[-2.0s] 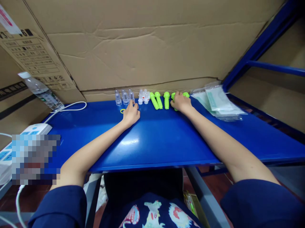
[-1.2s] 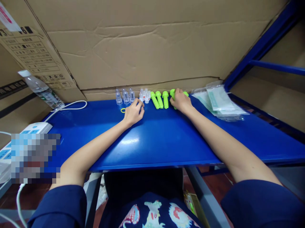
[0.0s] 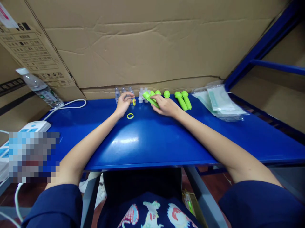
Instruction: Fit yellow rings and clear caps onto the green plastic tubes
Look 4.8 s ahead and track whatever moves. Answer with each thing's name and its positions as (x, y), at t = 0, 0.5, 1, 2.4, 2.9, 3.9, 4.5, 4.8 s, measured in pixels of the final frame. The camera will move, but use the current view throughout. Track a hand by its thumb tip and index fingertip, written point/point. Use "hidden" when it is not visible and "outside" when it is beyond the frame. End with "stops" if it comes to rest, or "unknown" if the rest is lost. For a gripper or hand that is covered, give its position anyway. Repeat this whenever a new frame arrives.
green plastic tube: (152, 101) (151, 101) (146, 103) (145, 104) (146, 106) (147, 109) (152, 109) (152, 110)
yellow ring: (134, 102) (135, 102) (135, 101) (136, 100) (137, 103) (139, 106) (143, 101) (143, 101)
left hand: (133, 100)/(132, 96) (136, 103)/(136, 98) (137, 101)/(132, 93) (137, 100)/(135, 96) (138, 102)/(134, 99) (141, 105)/(140, 104) (144, 104)/(145, 100) (144, 105)/(144, 99)
right hand: (152, 105)/(150, 98) (152, 105)/(150, 100) (149, 106)/(145, 100) (150, 107)/(144, 99) (148, 109)/(143, 100) (145, 112)/(143, 103) (145, 106)/(143, 97) (144, 106)/(142, 97)

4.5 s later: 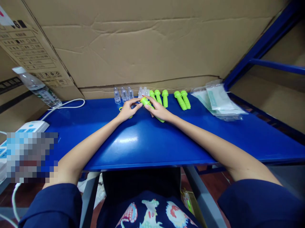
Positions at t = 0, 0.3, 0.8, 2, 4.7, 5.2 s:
yellow ring: (142, 100) (142, 100) (142, 101) (146, 99) hidden (149, 98)
left hand: (143, 104)/(144, 99) (143, 105)/(144, 98) (143, 104)/(142, 99) (146, 104)/(147, 98) (152, 110)/(152, 98) (148, 106)/(147, 99)
right hand: (144, 106)/(142, 96) (143, 105)/(141, 96) (143, 105)/(142, 98) (146, 102)/(147, 96) (149, 100)/(153, 93) (145, 102)/(151, 94)

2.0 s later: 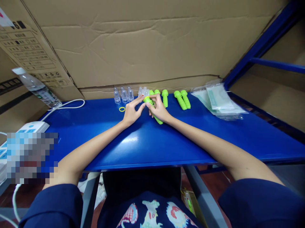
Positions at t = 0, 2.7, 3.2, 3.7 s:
left hand: (146, 104)/(147, 98) (152, 110)/(152, 98) (148, 106)/(147, 99) (147, 105)/(146, 101)
right hand: (146, 102)/(147, 96) (149, 100)/(153, 93) (144, 102)/(151, 94) (143, 105)/(149, 96)

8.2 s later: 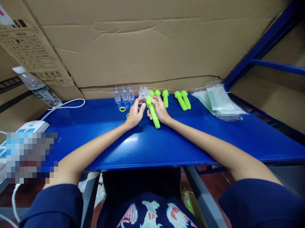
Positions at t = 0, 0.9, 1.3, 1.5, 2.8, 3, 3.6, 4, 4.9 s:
green plastic tube: (153, 113) (149, 114) (150, 115) (151, 114) (152, 111) (152, 111) (146, 111) stops
right hand: (149, 98)/(151, 100) (146, 101)/(143, 106) (146, 100)/(144, 107) (147, 101)/(144, 104) (149, 103)/(152, 98) (148, 102)/(151, 97) (145, 105)/(146, 98) (145, 105)/(147, 101) (144, 106)/(150, 97)

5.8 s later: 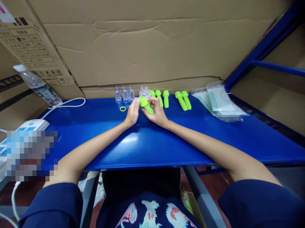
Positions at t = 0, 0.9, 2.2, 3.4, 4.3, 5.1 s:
green plastic tube: (147, 106) (147, 106) (146, 105) (145, 105) (148, 109) (152, 112)
left hand: (138, 100)/(144, 102) (150, 107)/(146, 101) (140, 99)/(143, 101) (144, 100)/(143, 103) (144, 100)/(143, 101) (145, 103)/(144, 105)
right hand: (142, 110)/(147, 100) (142, 109)/(147, 99) (143, 109)/(146, 99) (143, 109)/(143, 99) (145, 106)/(145, 99) (150, 96)/(146, 112)

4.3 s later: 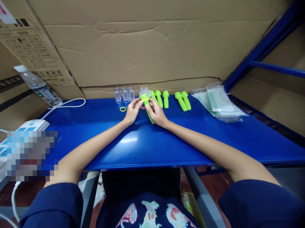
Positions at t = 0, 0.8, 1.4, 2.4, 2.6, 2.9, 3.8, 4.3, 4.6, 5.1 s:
green plastic tube: (148, 109) (152, 112) (152, 111) (152, 113) (152, 113) (151, 113) (153, 114) (155, 116) (155, 116) (153, 114)
yellow ring: (145, 100) (147, 104) (147, 103) (147, 105) (146, 105) (146, 106) (146, 107) (146, 111) (146, 111) (146, 109)
left hand: (144, 100)/(143, 102) (145, 104)/(144, 105) (148, 103)/(145, 108) (147, 103)/(146, 107) (146, 102)/(144, 108) (142, 101)/(143, 109) (150, 108)/(144, 110) (146, 103)/(144, 111) (145, 103)/(142, 113) (138, 99)/(141, 112)
right hand: (145, 106)/(145, 99) (150, 97)/(146, 113) (150, 96)/(147, 113) (150, 96)/(146, 115) (150, 96)/(145, 115) (149, 96)/(145, 116) (148, 98)/(147, 118) (145, 103)/(144, 122) (145, 102)/(145, 122) (149, 98)/(144, 119)

